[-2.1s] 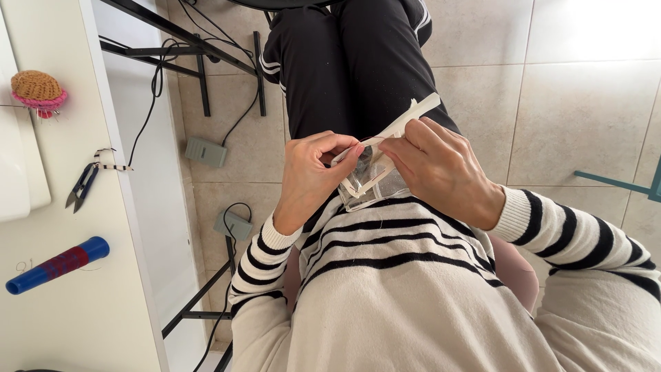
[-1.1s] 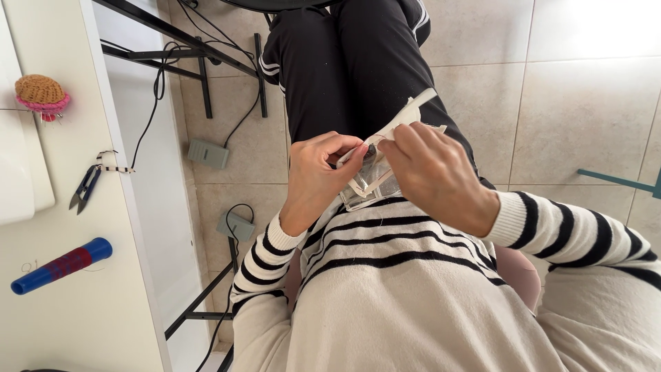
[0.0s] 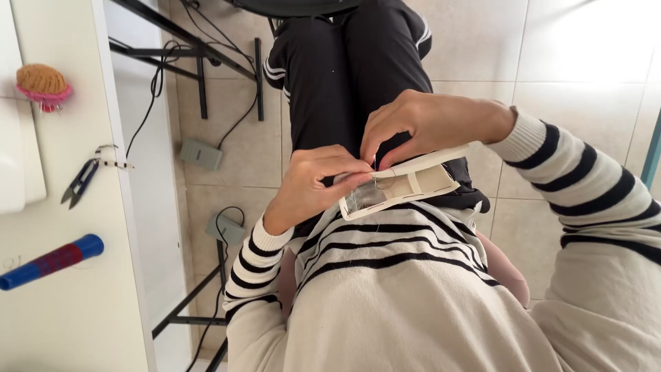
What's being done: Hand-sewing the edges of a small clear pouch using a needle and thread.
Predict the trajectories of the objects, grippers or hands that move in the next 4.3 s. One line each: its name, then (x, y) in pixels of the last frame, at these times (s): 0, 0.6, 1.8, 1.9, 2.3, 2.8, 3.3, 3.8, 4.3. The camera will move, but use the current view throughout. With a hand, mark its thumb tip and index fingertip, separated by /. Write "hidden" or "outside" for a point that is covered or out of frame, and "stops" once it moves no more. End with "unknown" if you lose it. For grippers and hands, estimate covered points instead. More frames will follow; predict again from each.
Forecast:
clear mesh pouch with white trim: (399, 186) (397, 177) (382, 170) (382, 168) (391, 159) stops
sewing needle with red thread: (374, 167) (399, 101) (387, 137) (387, 137) (390, 120) (394, 101) hidden hidden hidden
left hand: (372, 176)/(374, 172) (370, 171)/(371, 166) (381, 138)/(382, 137) (380, 139)/(383, 138) (381, 141)/(382, 141) (382, 140)/(380, 144) (378, 137)/(379, 138) stops
right hand: (379, 170)/(366, 168) (407, 102)/(404, 97) (394, 144)/(392, 129) (393, 144)/(392, 131) (389, 149)/(358, 136) (395, 97)/(398, 97) (381, 137)/(382, 130) (385, 138)/(386, 136) (385, 139)/(386, 139)

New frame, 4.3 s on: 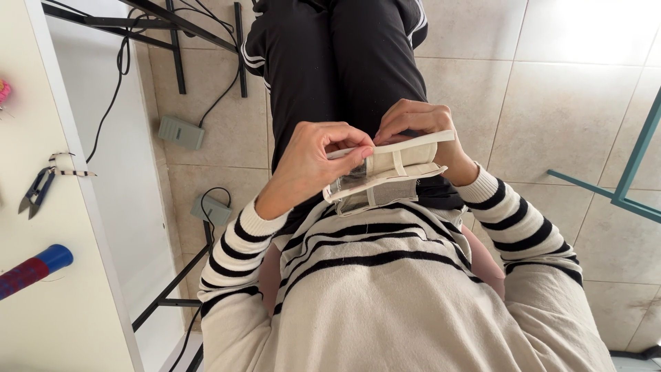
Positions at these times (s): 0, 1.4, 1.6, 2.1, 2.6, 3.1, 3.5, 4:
clear mesh pouch with white trim: (384, 174) (375, 188) (366, 189) (334, 207) stops
sewing needle with red thread: hidden hidden hidden hidden (371, 40) (355, 39) (340, 38) (314, 24)
dark blue thread snips: (37, 191) (37, 191) (37, 191) (37, 191) (34, 189) (206, 43) (364, 39) (354, 28)
left hand: (372, 150)/(375, 148) (376, 134)/(375, 141) (374, 130)/(372, 119) (371, 117)/(378, 108) (315, 65)/(316, 63) (337, 32)/(334, 16) (330, 35)/(332, 27) (322, 34)/(323, 26)
right hand: (378, 143)/(379, 143) (372, 147)/(375, 137) (382, 150)/(381, 142) (349, 84)/(353, 83) (81, 193)/(31, 187) (220, 59)/(212, 34) (359, 48)/(376, 42) (348, 39)/(371, 38)

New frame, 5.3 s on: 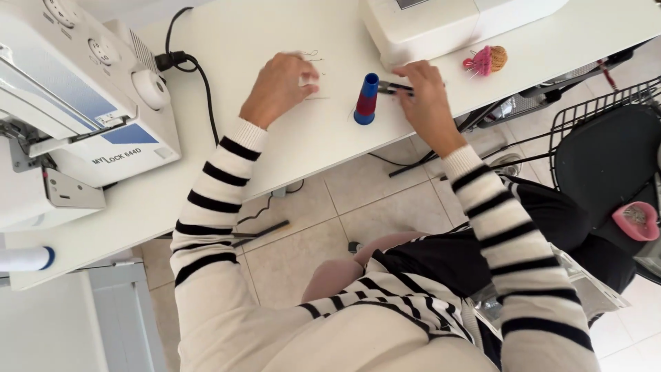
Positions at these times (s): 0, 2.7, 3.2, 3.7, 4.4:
dark blue thread snips: (396, 89) hidden (500, 102) (448, 111) (358, 126)
blue cone of red thread: (367, 100) (431, 153) (403, 144) (346, 116) (346, 116)
left hand: (319, 94)/(321, 87) (382, 235)/(354, 156) (395, 126)/(383, 109) (344, 119)/(333, 101) (313, 108)/(318, 112)
right hand: (400, 92)/(393, 73) (457, 137)/(445, 128) (410, 103)/(425, 98) unknown

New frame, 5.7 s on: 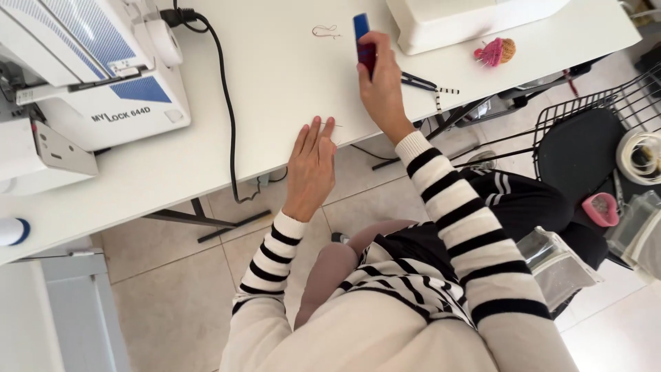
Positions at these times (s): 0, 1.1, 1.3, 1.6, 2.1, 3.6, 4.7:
sewing needle with red thread: (337, 126) hidden hidden hidden outside outside outside
blue cone of red thread: (366, 50) (297, 107) stops
left hand: (331, 146)/(334, 142) (349, 161)/(351, 161) (391, 177)/(395, 178) (462, 241)/(466, 243) outside outside outside
right hand: (362, 68)/(364, 44) (356, 169)/(357, 169) (405, 195)/(405, 194) (467, 245)/(467, 249) outside outside outside

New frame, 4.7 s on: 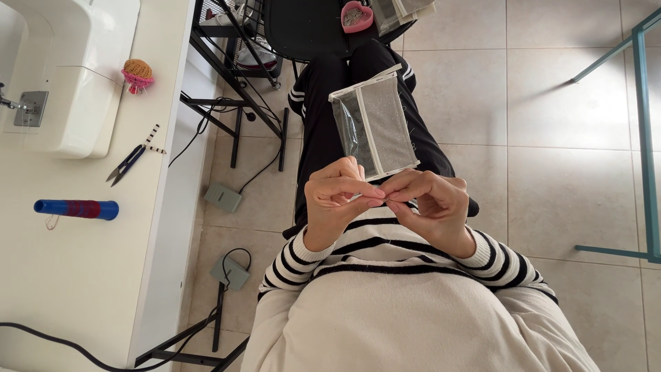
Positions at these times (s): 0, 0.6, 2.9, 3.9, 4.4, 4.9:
sewing needle with red thread: (385, 198) (384, 197) (185, 165) (329, 166) (342, 163) (340, 174)
left hand: (385, 200)/(379, 194) (386, 201)/(380, 192) (162, 167)/(156, 171) (318, 157)/(320, 154) (296, 160)/(296, 155) (341, 180)/(343, 175)
right hand: (384, 203)/(392, 201) (385, 203)/(393, 201) (563, 126)/(553, 128) (330, 166)/(334, 179) (346, 157)/(350, 172) (341, 155)/(343, 170)

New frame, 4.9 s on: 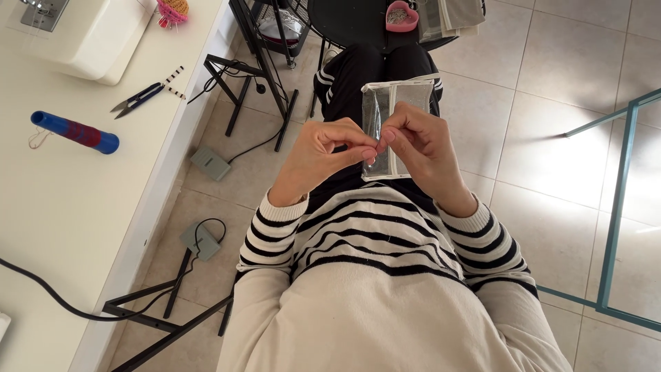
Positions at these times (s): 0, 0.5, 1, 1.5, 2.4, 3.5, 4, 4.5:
clear mesh pouch with white trim: (398, 126) (398, 126) (398, 126) (398, 126) (398, 126) (398, 126) (391, 115) (405, 70)
sewing needle with red thread: (377, 148) (385, 152) (380, 147) (394, 140) (426, 108) hidden (423, 124) hidden
left hand: (377, 154)/(380, 149) (379, 170)/(380, 166) (367, 147)/(369, 143) (399, 113)/(394, 123) (394, 111)/(383, 117) (374, 69)/(379, 68) (375, 86)/(385, 62) (397, 59)/(396, 20)
right hand: (383, 128)/(380, 145) (389, 127)/(387, 145) (382, 144)/(384, 152) (394, 154)/(395, 159) (436, 112)/(437, 121) (596, 70)/(581, 83) (432, 127)/(432, 119) (413, 103)/(414, 89)

